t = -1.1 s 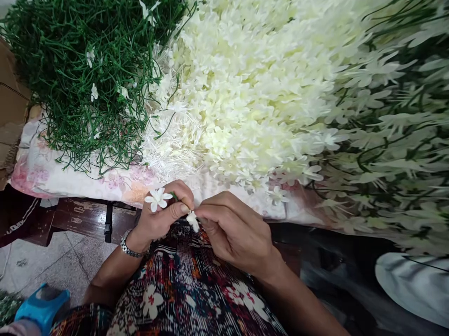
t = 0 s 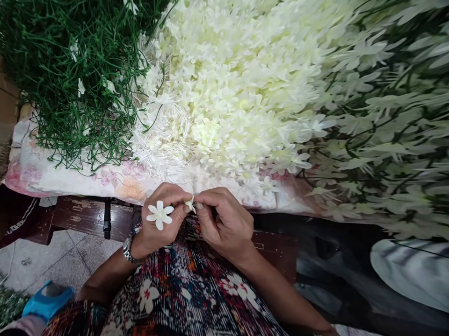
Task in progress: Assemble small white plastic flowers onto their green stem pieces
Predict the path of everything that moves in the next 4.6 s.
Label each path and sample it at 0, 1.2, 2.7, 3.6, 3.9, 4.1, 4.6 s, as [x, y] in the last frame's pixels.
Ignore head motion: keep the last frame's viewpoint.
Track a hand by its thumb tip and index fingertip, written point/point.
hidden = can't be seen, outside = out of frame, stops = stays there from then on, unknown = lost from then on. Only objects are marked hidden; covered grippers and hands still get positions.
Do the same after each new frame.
green stem with white flower: [161, 215] [159, 209] [166, 221] [163, 208] [166, 217] [171, 223] [182, 230]
small white plastic flower: [190, 204] [187, 206] [192, 208] [203, 209] [203, 213] [199, 217] [194, 219]
left hand: [189, 207]/[194, 200] [188, 205]/[189, 206] [189, 209]/[196, 206] [189, 206]/[198, 203] [190, 211]/[201, 207] [186, 214]/[198, 206] [191, 226]/[196, 216]
right hand: [198, 205]/[194, 202] [195, 212]/[192, 204] [195, 209]/[193, 208] [210, 209]/[208, 207] [209, 215]/[206, 211] [206, 215]/[203, 213] [202, 219]/[197, 217]

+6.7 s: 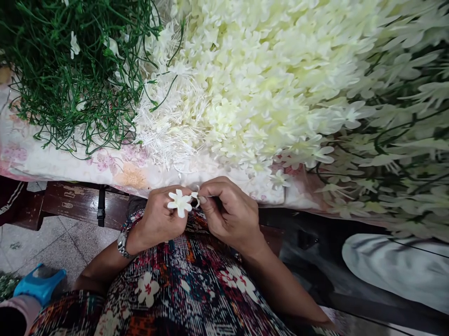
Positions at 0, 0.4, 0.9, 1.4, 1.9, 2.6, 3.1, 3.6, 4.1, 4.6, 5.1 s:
green stem with white flower: [180, 203] [182, 199] [180, 199] [167, 205] [172, 214] [160, 197] [154, 190] [159, 200] [163, 197] [169, 192] [174, 201]
small white plastic flower: [196, 199] [196, 196] [197, 196] [194, 199] [194, 197] [191, 193] [185, 194] [192, 199] [192, 200] [197, 193] [195, 195]
left hand: [184, 203]/[190, 210] [186, 199]/[190, 207] [190, 199]/[197, 203] [192, 198]/[195, 201] [184, 199]/[196, 194] [190, 191]/[191, 201] [189, 198]/[186, 194] [195, 198]/[189, 210] [199, 203]/[191, 207] [188, 192]/[194, 193] [188, 197]/[192, 201]
right hand: [202, 198]/[201, 200] [202, 196]/[201, 198] [203, 195]/[201, 196] [200, 201]/[199, 197] [201, 199]/[199, 198] [201, 199]/[197, 190] [214, 204]/[214, 190] [207, 199]/[204, 203] [206, 204]/[197, 200] [204, 193]/[201, 195] [201, 195]/[198, 198]

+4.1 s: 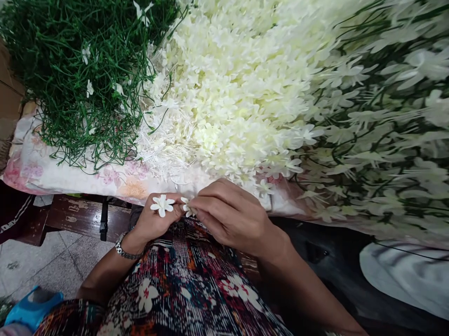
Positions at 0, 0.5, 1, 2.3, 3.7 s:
green stem with white flower: [163, 205] [169, 201] [173, 210] [166, 202] [173, 202]
small white plastic flower: [187, 207] [192, 202] [191, 204] [187, 199] [184, 192]
left hand: [193, 210]/[188, 215] [185, 202]/[191, 202] [185, 206]/[189, 209] [184, 202]/[187, 207] [182, 199]/[177, 212]
right hand: [199, 211]/[191, 207] [199, 202]/[195, 203] [196, 204]/[193, 206] [197, 204]/[189, 203] [190, 197]/[187, 197]

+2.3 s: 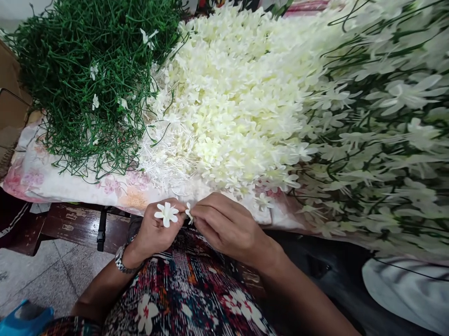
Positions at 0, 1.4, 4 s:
left hand: [186, 215]/[189, 219] [184, 212]/[178, 225] [133, 192]/[139, 185]
right hand: [199, 218]/[191, 216] [192, 209]/[188, 209] [246, 174]/[232, 165]

